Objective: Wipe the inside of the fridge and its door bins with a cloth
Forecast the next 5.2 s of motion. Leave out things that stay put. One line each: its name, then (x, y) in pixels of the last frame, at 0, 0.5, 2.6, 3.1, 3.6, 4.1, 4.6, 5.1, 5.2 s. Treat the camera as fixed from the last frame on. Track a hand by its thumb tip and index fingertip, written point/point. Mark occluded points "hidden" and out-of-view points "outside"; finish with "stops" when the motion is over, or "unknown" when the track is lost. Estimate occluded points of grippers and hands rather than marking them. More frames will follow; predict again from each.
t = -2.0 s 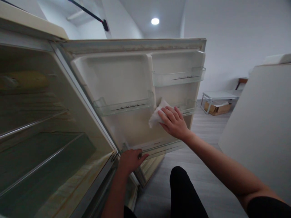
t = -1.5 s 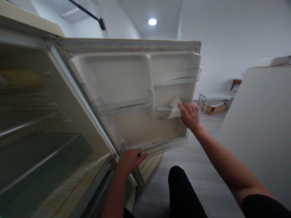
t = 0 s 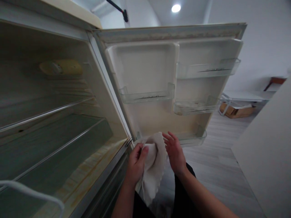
white cleaning cloth: (152, 165) (157, 171) hidden (149, 122) (144, 122) (153, 119) (155, 123) (157, 126) (165, 128)
left hand: (149, 148)/(149, 152) (151, 150)/(154, 149) (154, 148)/(151, 141) (155, 147)/(153, 145) (157, 148)/(153, 146) (157, 148)/(152, 147) stops
right hand: (174, 143)/(167, 135) (165, 155)/(161, 146) unknown

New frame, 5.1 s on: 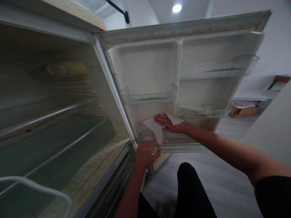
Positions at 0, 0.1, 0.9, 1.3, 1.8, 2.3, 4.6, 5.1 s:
white cleaning cloth: (159, 126) (167, 127) (173, 126) (151, 128) (169, 133) (185, 128) (189, 141) (142, 150)
left hand: (158, 149)/(154, 148) (159, 149)/(154, 148) (160, 143)/(156, 146) (159, 144)/(156, 146) (158, 146)/(154, 148) (158, 145)/(154, 148) (151, 151)/(147, 144) (140, 159)/(136, 150)
right hand: (164, 128)/(155, 122) (171, 127)/(162, 120) (175, 129)/(170, 127) (152, 134)/(148, 132) (167, 136)/(159, 133) (189, 124)/(178, 124) (186, 140)/(186, 141) (146, 158)/(144, 148)

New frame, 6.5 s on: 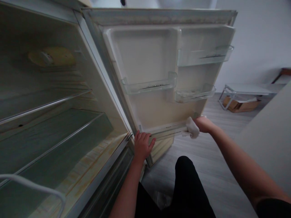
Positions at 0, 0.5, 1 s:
right hand: (192, 127)/(191, 125) (183, 133)/(184, 125) unknown

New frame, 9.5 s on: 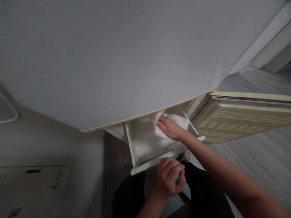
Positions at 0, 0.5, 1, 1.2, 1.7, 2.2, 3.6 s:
white cleaning cloth: (170, 126) (144, 131) (165, 125) (157, 128) (149, 133) (170, 125) (157, 135)
left hand: (181, 170)/(185, 168) (174, 163)/(175, 162) (176, 162)/(175, 166) stops
right hand: (150, 131)/(149, 128) (137, 136)/(137, 123) (159, 125)/(163, 113) (151, 133)/(153, 117) (148, 150)/(140, 131) (166, 132)/(163, 125) (168, 148)/(154, 137)

